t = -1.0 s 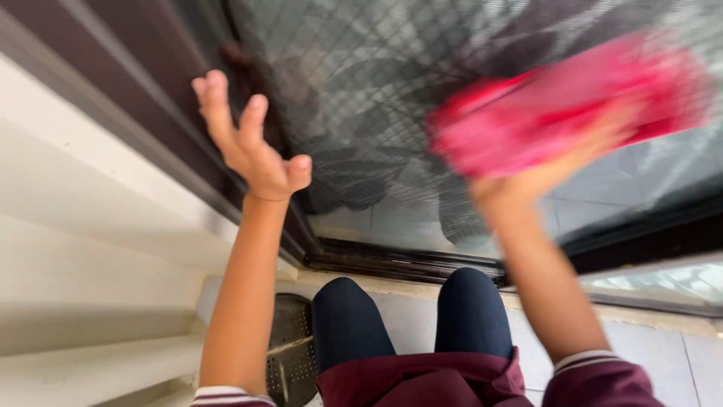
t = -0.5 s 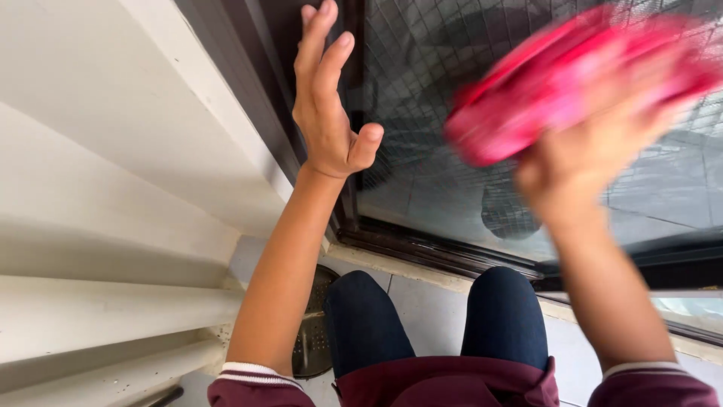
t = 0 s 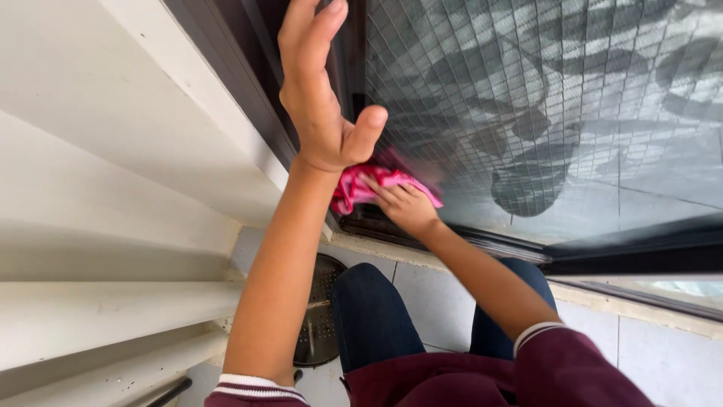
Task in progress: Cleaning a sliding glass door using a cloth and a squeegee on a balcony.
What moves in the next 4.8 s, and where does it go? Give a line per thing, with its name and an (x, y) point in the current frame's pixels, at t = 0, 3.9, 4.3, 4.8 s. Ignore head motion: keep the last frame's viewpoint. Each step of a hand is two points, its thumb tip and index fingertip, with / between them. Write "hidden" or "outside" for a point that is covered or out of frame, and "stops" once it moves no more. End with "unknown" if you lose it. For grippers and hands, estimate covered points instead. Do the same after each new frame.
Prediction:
pink and red striped cloth: (373, 184) (650, 283) (480, 233) (522, 239)
left hand: (377, 113)/(332, 9) (306, 95)/(312, 100) (440, 102)/(432, 90) (478, 75)/(450, 54)
right hand: (386, 201)/(376, 187) (660, 296)/(672, 275) (528, 223)/(495, 204) (496, 238)/(535, 236)

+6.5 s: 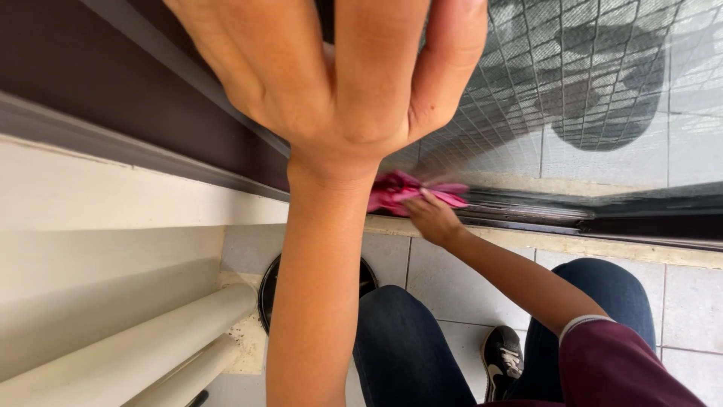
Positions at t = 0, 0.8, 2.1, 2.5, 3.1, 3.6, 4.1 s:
pink and red striped cloth: (407, 194) (569, 206) (619, 226) outside outside outside outside
left hand: outside (346, 26)/outside unknown
right hand: (416, 226)/(407, 210) (563, 221)/(537, 210) (621, 241)/(621, 230) (721, 176)/outside outside outside outside

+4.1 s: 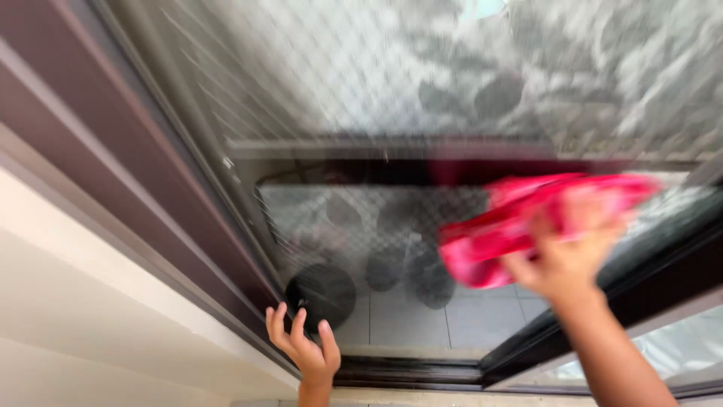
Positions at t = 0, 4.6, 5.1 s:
pink and red striped cloth: (531, 220) hidden outside

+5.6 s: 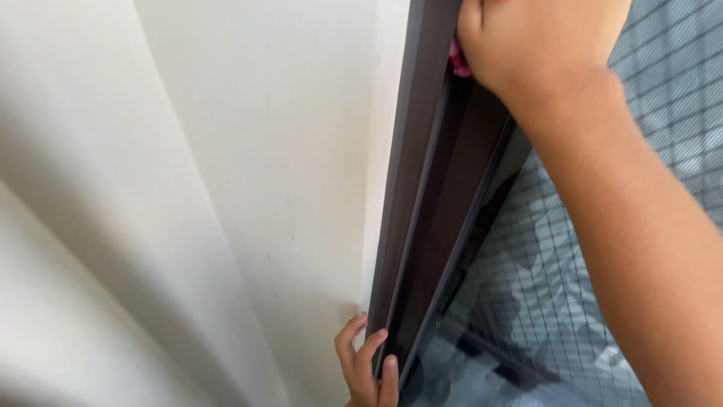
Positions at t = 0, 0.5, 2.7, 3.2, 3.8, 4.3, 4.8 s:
pink and red striped cloth: outside (476, 134) (473, 145) (502, 60) (474, 171) (401, 293) outside
left hand: (385, 353)/(380, 333) outside unknown

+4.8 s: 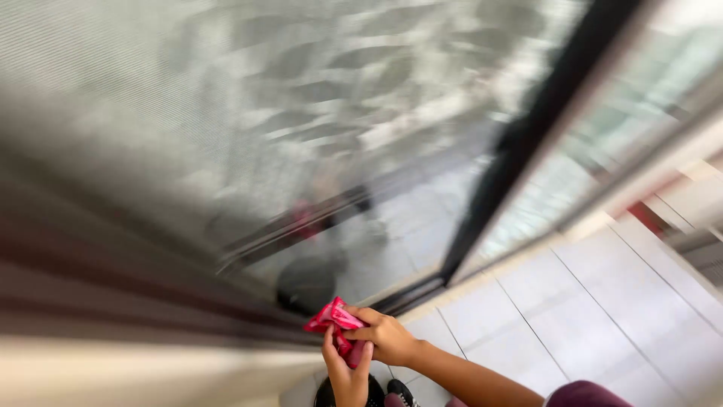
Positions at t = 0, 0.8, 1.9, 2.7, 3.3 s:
pink and red striped cloth: (337, 321) outside outside outside outside
left hand: (368, 344)/(332, 325) outside/(675, 376) outside outside outside
right hand: (359, 349)/(344, 335) outside outside outside outside

